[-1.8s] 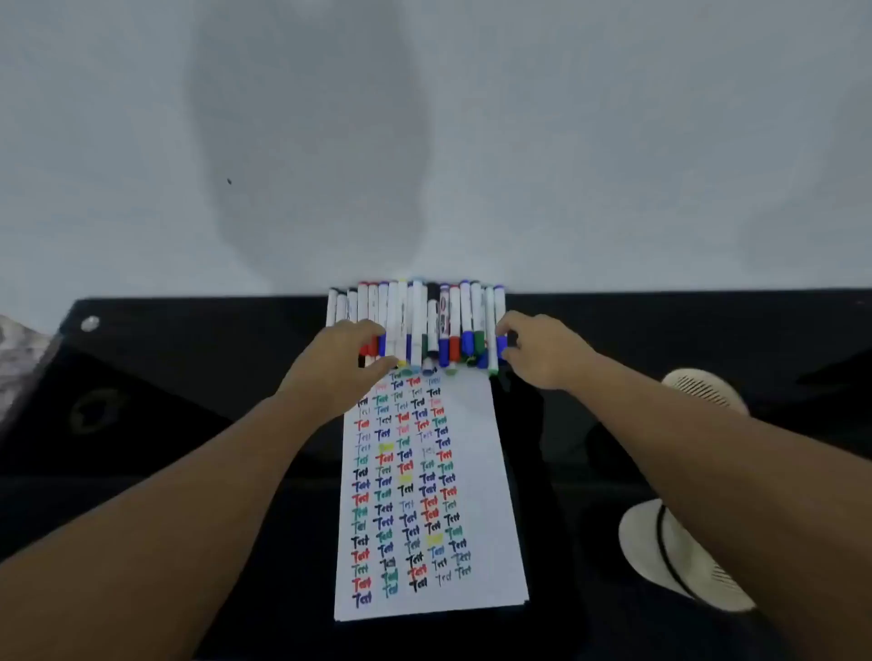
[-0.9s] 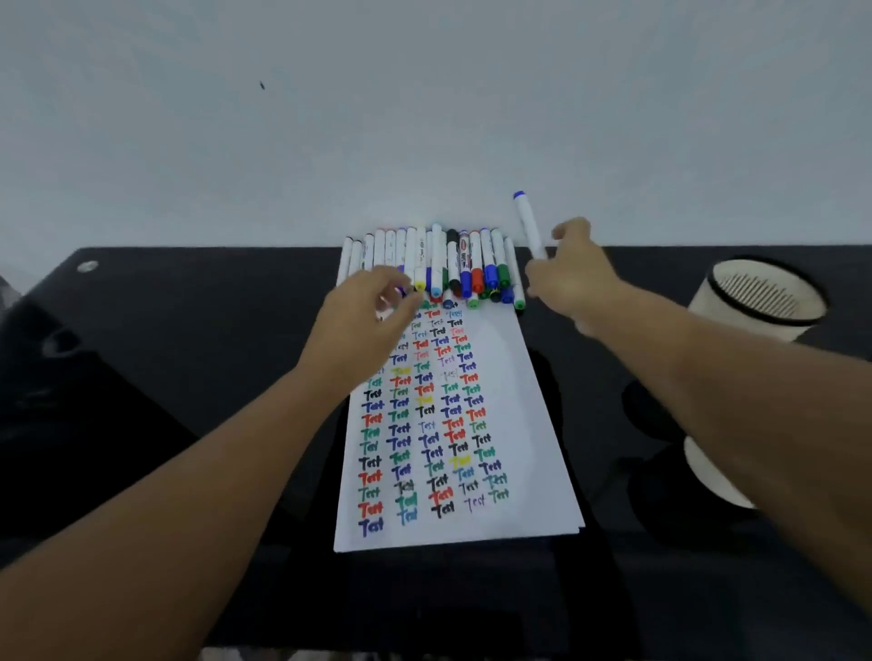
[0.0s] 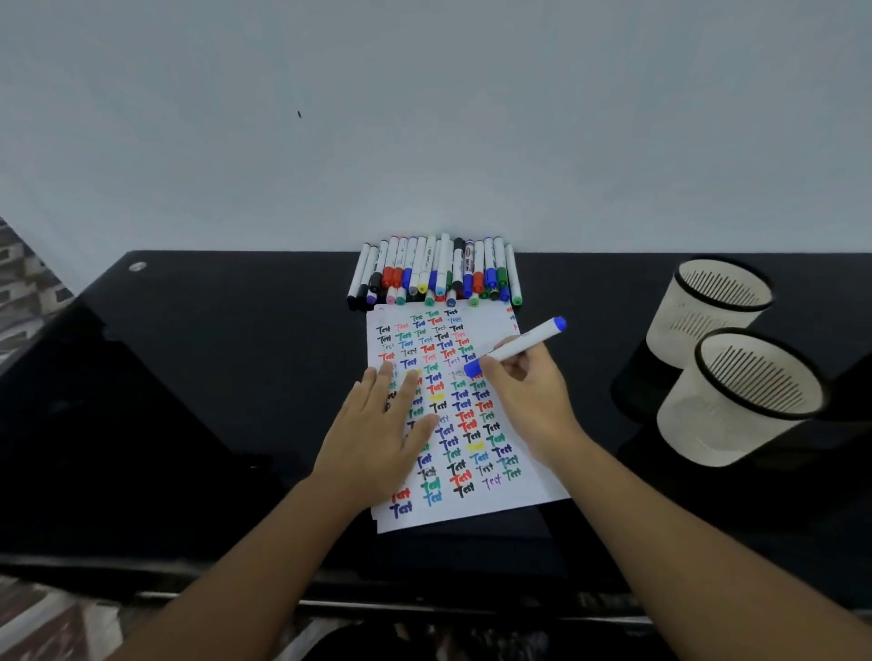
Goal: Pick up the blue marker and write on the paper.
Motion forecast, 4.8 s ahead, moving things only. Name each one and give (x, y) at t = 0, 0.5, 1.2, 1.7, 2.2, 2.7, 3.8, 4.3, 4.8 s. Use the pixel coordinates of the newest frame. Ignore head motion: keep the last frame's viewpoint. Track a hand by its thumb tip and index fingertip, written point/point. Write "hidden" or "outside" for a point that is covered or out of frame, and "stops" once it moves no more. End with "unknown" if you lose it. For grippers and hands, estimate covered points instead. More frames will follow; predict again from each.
blue marker with white barrel: (516, 346) (506, 337) (477, 333) (450, 355) (455, 359) (487, 314) (506, 301) (502, 299) (497, 299)
blue marker cap: (474, 368) (463, 348) (429, 348) (426, 357) (430, 359) (388, 345) (388, 358) stops
left hand: (431, 413)/(411, 364) (449, 359)/(442, 317) (443, 351)/(439, 347) (433, 362)/(437, 347) (438, 365)/(437, 358) (399, 350)/(396, 335) (420, 366)/(404, 324) stops
right hand: (485, 356)/(494, 345) (482, 338)/(478, 337) (460, 326)/(470, 332) (440, 357)/(443, 363) (440, 357)/(448, 359) (483, 324)/(469, 288) (478, 300)/(481, 305) (474, 298)/(476, 313) (469, 302)/(473, 312)

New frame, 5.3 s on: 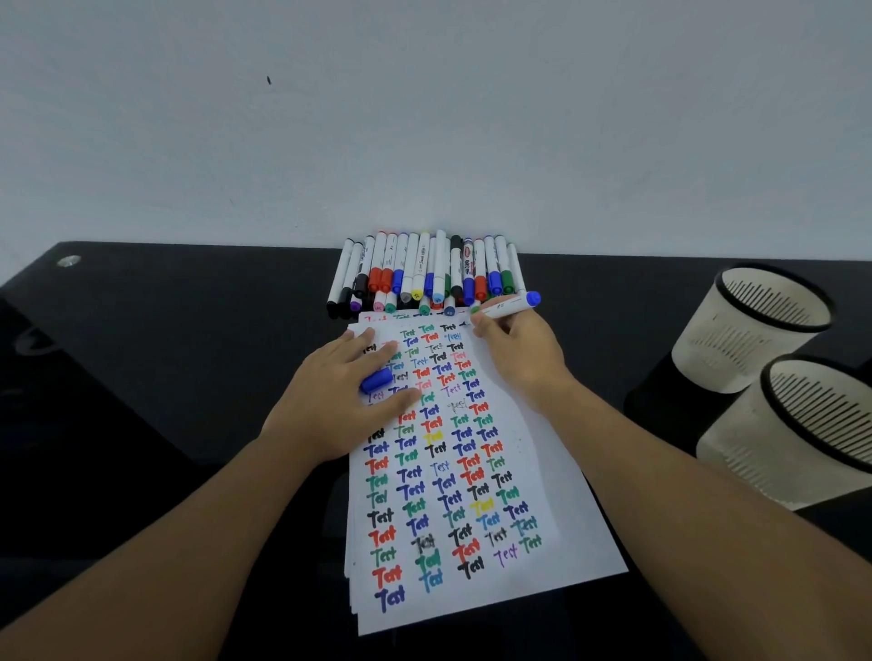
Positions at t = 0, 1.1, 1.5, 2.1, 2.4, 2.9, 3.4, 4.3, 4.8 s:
blue marker with white barrel: (505, 308) (512, 308) (511, 308) (512, 309) (511, 309) (505, 311) (462, 350) (486, 362) (464, 362)
blue marker cap: (376, 382) (376, 381) (377, 381) (376, 380) (376, 380) (379, 374) (383, 358) (361, 353) (403, 368)
left hand: (415, 391)/(396, 338) (416, 392)/(396, 338) (415, 391)/(396, 338) (415, 392)/(396, 337) (415, 389)/(394, 336) (383, 387)/(379, 366) (380, 368)/(384, 345) (365, 362)/(367, 341) (409, 378)/(409, 357)
right hand: (473, 311)/(478, 320) (481, 311)/(483, 323) (482, 310)/(486, 322) (485, 310)/(489, 320) (483, 309)/(487, 318) (496, 323)/(488, 288) (456, 358)/(451, 317) (484, 372)/(473, 349) (461, 374)/(447, 351)

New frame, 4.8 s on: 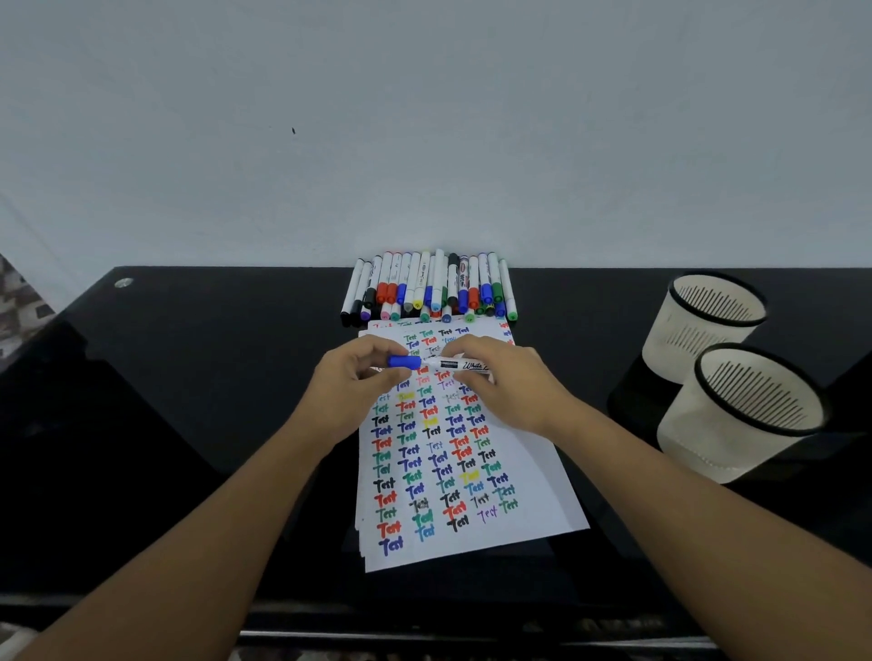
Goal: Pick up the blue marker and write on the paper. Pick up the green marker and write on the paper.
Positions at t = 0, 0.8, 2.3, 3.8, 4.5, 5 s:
blue marker with white barrel: (461, 364) (482, 370) (781, 299) (722, 384) stops
blue marker cap: (403, 363) (468, 359) (747, 355) hidden hidden hidden
white marker with light green end: (508, 290) (508, 290) (508, 290) (507, 289) (509, 314) (544, 357)
white marker cap with green tip: (512, 312) (512, 312) (512, 312) hidden (509, 319) (458, 350)
left hand: (408, 371)/(408, 353) (433, 429)/(406, 367) (443, 462)/(418, 391) (419, 422)/(397, 367) (418, 419)/(396, 366) (412, 409)/(391, 363)
right hand: (453, 369)/(441, 350) (470, 368)/(449, 335) (775, 310)/(797, 321) (511, 328)/(504, 309) (506, 320)/(505, 306) (436, 346)/(422, 315)

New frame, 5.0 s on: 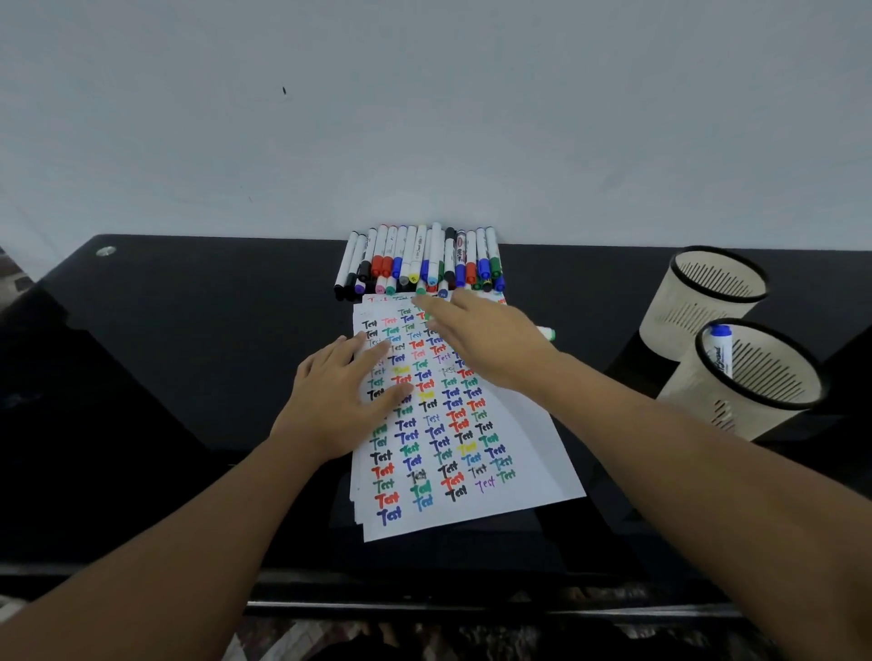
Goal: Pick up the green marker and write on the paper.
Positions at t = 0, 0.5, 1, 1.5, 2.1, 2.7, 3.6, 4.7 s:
white marker with light green end: (542, 333) (415, 355) (404, 369) (482, 347) (504, 285) (509, 293) stops
white marker cap with green tip: (455, 324) (399, 355) (396, 368) (393, 349) (382, 334) stops
left hand: (408, 382)/(387, 336) (392, 374)/(383, 336) (386, 377)/(388, 363) (399, 377)/(393, 322) (411, 377)/(408, 337) stops
right hand: (433, 318)/(419, 287) (416, 355)/(422, 351) (405, 366)/(408, 361) (470, 310)/(447, 312) (475, 292)/(470, 298) (471, 296)/(474, 296) (469, 295)/(473, 300) (475, 294)/(479, 302)

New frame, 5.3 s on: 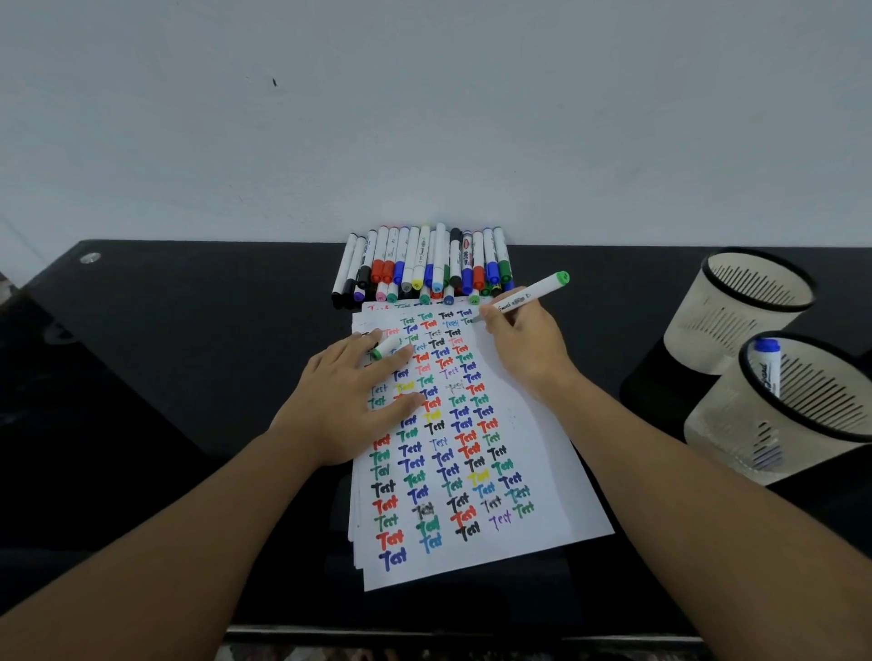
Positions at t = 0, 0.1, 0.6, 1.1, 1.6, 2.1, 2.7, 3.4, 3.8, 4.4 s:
white marker with light green end: (523, 296) (526, 296) (524, 296) (531, 297) (474, 327) (461, 324) (435, 343) (430, 336) (463, 342) (488, 333)
white marker cap with green tip: (387, 348) (387, 346) (386, 348) (386, 346) (383, 347) (382, 338) (391, 344) (412, 329) (421, 338) (433, 353)
left hand: (417, 395)/(410, 343) (417, 394)/(410, 342) (418, 395)/(409, 342) (416, 391)/(411, 339) (375, 353)/(368, 338) (370, 345)/(367, 327) (377, 353)/(377, 332) (412, 371)/(381, 310) (419, 382)/(393, 341) (452, 460)/(433, 368)
right hand: (484, 301)/(489, 311) (485, 299)/(490, 307) (487, 301)/(492, 310) (494, 295)/(497, 292) (499, 325)/(480, 275) (452, 328)/(444, 310) (434, 346)/(417, 327) (434, 341)/(408, 301) (452, 342)/(418, 301) (490, 362)/(491, 326)

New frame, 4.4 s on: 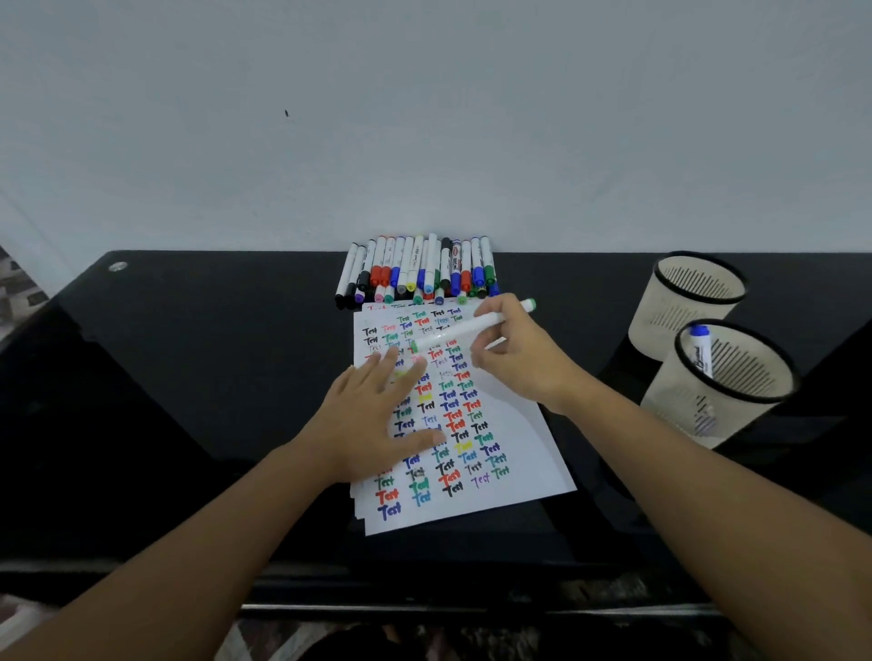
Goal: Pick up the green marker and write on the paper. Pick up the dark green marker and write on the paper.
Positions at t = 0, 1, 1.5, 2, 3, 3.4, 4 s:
white marker with light green end: (471, 327) (757, 242) (714, 312) (700, 322) stops
white marker cap with green tip: (424, 343) (702, 313) hidden hidden hidden hidden hidden
marker with dark green cap: (488, 260) (488, 260) (488, 260) (488, 260) (487, 257) (490, 260) (455, 268)
left hand: (439, 432)/(423, 357) (443, 442)/(427, 374) (443, 441)/(426, 374) (435, 417)/(412, 360) (413, 391)/(396, 343) stops
right hand: (473, 351)/(473, 320) (730, 251)/(738, 267) (699, 307)/(718, 301) (578, 274)/(590, 259) (488, 281)/(483, 261) (491, 276)/(490, 268) (445, 270)/(446, 236)

